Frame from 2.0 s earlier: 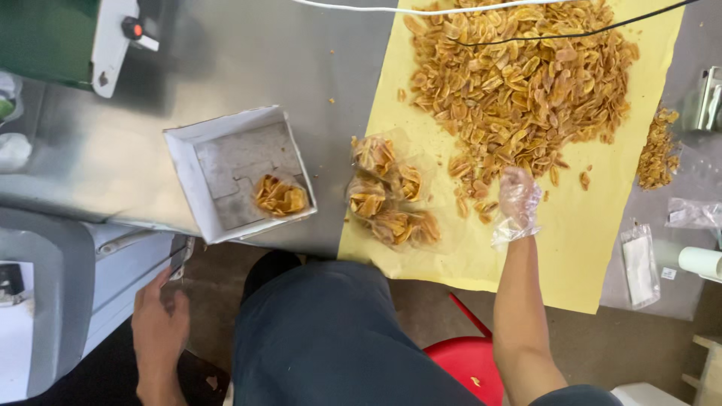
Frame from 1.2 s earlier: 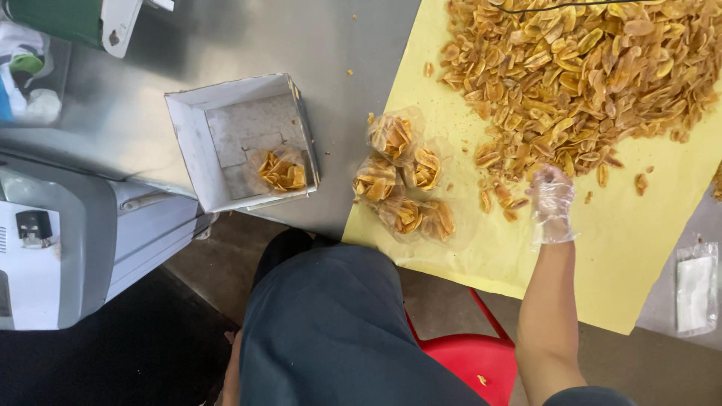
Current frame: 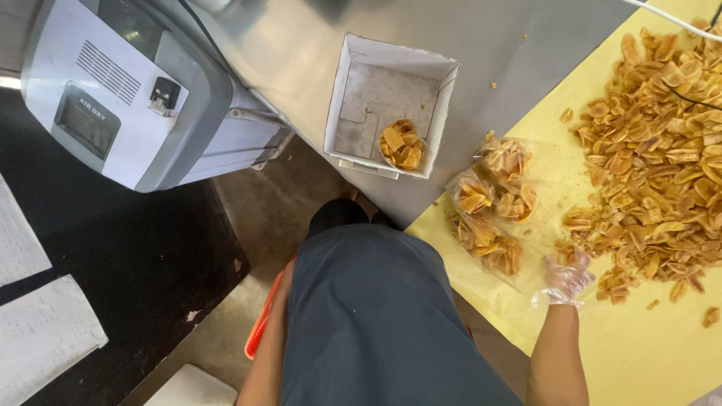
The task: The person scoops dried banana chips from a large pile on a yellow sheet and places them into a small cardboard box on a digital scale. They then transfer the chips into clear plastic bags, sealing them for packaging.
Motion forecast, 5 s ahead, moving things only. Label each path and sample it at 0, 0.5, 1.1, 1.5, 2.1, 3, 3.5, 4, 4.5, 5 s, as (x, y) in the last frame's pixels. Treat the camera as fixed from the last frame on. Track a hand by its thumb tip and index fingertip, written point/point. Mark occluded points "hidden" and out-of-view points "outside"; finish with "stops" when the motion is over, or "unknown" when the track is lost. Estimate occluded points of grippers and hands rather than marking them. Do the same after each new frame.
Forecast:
left hand: (306, 242)/(313, 238) (308, 243)/(309, 241) (308, 248)/(306, 241) (310, 248)/(310, 241) (303, 210)/(307, 208) (326, 182)/(331, 170) (312, 188)/(317, 179) (324, 198)/(328, 190) (321, 259)/(324, 258) (316, 250)/(318, 253)
right hand: (543, 245)/(574, 240) (605, 256)/(621, 254) (463, 148)/(462, 149) (501, 152)/(497, 150) (695, 251)/(692, 245) (402, 143)/(403, 137) (393, 142)/(393, 134) (470, 141)/(471, 140) (444, 151)/(437, 157) (441, 155)/(438, 142)

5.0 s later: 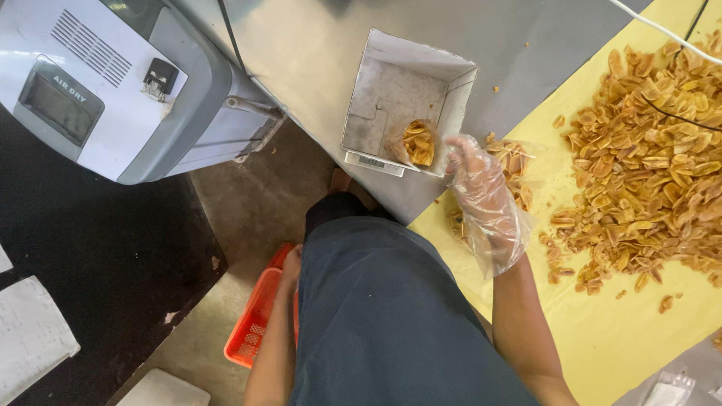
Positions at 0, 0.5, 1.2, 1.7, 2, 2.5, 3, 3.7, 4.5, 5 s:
clear bag of banana chips: (417, 143) (417, 143) (460, 150) outside outside outside outside hidden hidden hidden
clear bag of banana chips: (508, 157) (508, 157) (508, 157) (508, 157) (508, 157) (519, 161) (554, 98) (439, 69) stops
left hand: (311, 245)/(313, 249) (312, 239)/(314, 232) (434, 153)/(435, 153) outside outside outside outside (359, 72)/(364, 50) (353, 67)/(356, 52) (339, 74)/(340, 59)
right hand: (452, 154)/(449, 141) (583, 167)/(580, 161) (651, 299)/(683, 302) (598, 358)/(620, 372) (552, 320)/(580, 328) (536, 156)/(538, 169) (599, 112)/(594, 111) (488, 97)/(487, 105) (480, 97)/(478, 86) (448, 109)/(445, 95)

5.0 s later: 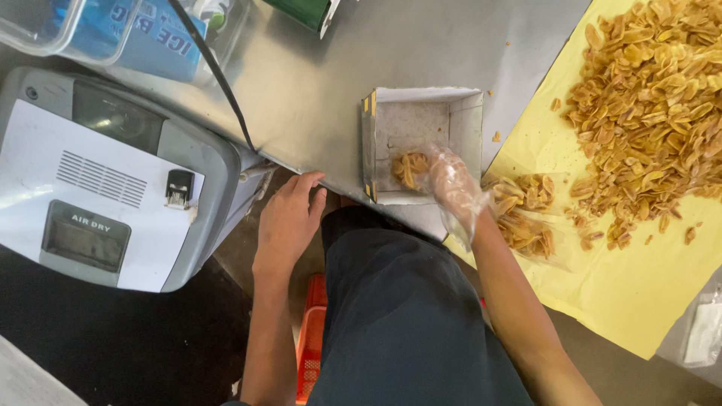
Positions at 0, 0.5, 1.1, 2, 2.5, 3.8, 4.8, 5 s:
clear bag of banana chips: (410, 170) (410, 170) (410, 170) (410, 170) (410, 170) (410, 170) (478, 152) (649, 50)
left hand: (321, 189)/(317, 173) (323, 193)/(318, 178) (332, 192)/(327, 177) (342, 196)/(338, 181) (331, 195)/(327, 179) (335, 193)/(332, 178) (479, 149)/(478, 141) outside
right hand: (425, 164)/(416, 147) (406, 159)/(414, 155) (639, 151)/(683, 140) (454, 165)/(452, 154) (430, 165)/(413, 151) (479, 176)/(461, 158) (655, 299)/(683, 298) (631, 307)/(650, 308)

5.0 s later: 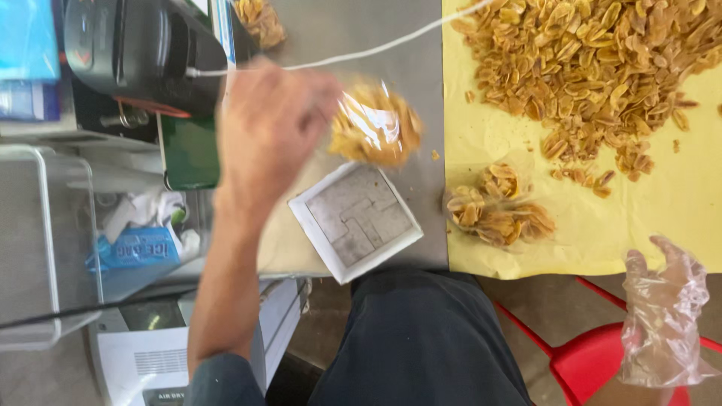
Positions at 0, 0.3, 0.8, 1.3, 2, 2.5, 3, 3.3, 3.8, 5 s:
clear bag of banana chips: (375, 124) (328, 28) (290, 75) stops
clear bag of banana chips: (464, 205) (464, 205) (464, 205) (455, 210) (375, 238) (372, 228) stops
left hand: (333, 102)/(324, 98) outside (294, 55)/(280, 38) (257, 183)/(246, 162) (315, 292)/(300, 273) (335, 281)/(319, 265) (384, 333)/(379, 332) (397, 347)/(397, 346) (394, 340)/(399, 337) (376, 344)/(373, 337)
right hand: (630, 257)/(655, 246) (609, 246)/(629, 233) (498, 231)/(491, 210) (490, 231)/(470, 223) (385, 280)/(371, 269) (470, 234)/(467, 223) (572, 172)/(614, 150) (568, 165)/(595, 151) (612, 154)/(618, 162) (483, 220)/(477, 207)

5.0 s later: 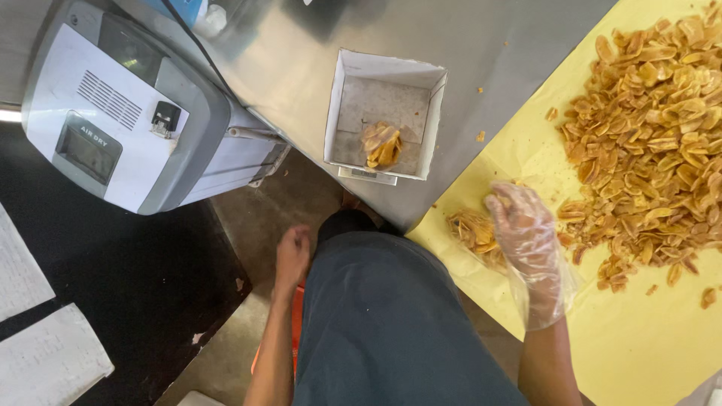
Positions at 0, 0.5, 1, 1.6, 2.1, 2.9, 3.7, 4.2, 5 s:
clear bag of banana chips: (381, 145) (381, 145) (389, 129) outside outside outside stops
clear bag of banana chips: (517, 196) (517, 196) (517, 196) (517, 196) (517, 196) (417, 113) (384, 125) stops
left hand: (304, 232)/(306, 227) (363, 136)/(389, 128) (387, 121)/(388, 113) outside outside (305, 111)/(302, 87) (312, 166)/(305, 142) (326, 221)/(316, 204) (356, 149)/(351, 131)
right hand: (489, 199)/(494, 186) (507, 218)/(513, 205) (520, 254)/(532, 246) (494, 266)/(507, 259) (495, 219)/(511, 219) (461, 121)/(445, 98) (455, 149)/(461, 133) (601, 244)/(651, 259) (659, 239)/(667, 247)

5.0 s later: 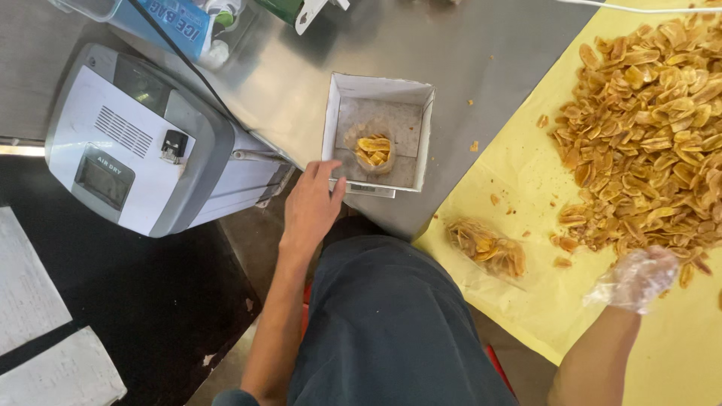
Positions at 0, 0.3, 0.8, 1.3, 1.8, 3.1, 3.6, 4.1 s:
handful of banana chips: (661, 257) (622, 234) (540, 185) (431, 120) (595, 204) hidden hidden (411, 140)
left hand: (343, 180)/(337, 164) (373, 146)/(356, 127) (343, 153)/(332, 132) (266, 182)/(257, 166) (330, 257)/(329, 261) (317, 269)/(323, 270) (299, 278)/(305, 277) (306, 259)/(311, 259)
right hand: (641, 244)/(649, 251) (605, 179)/(610, 176) (381, 141)/(389, 131) (428, 118)/(429, 110) (609, 193)/(595, 191) (353, 146)/(355, 147) (340, 128)/(346, 114) (411, 135)/(413, 126)

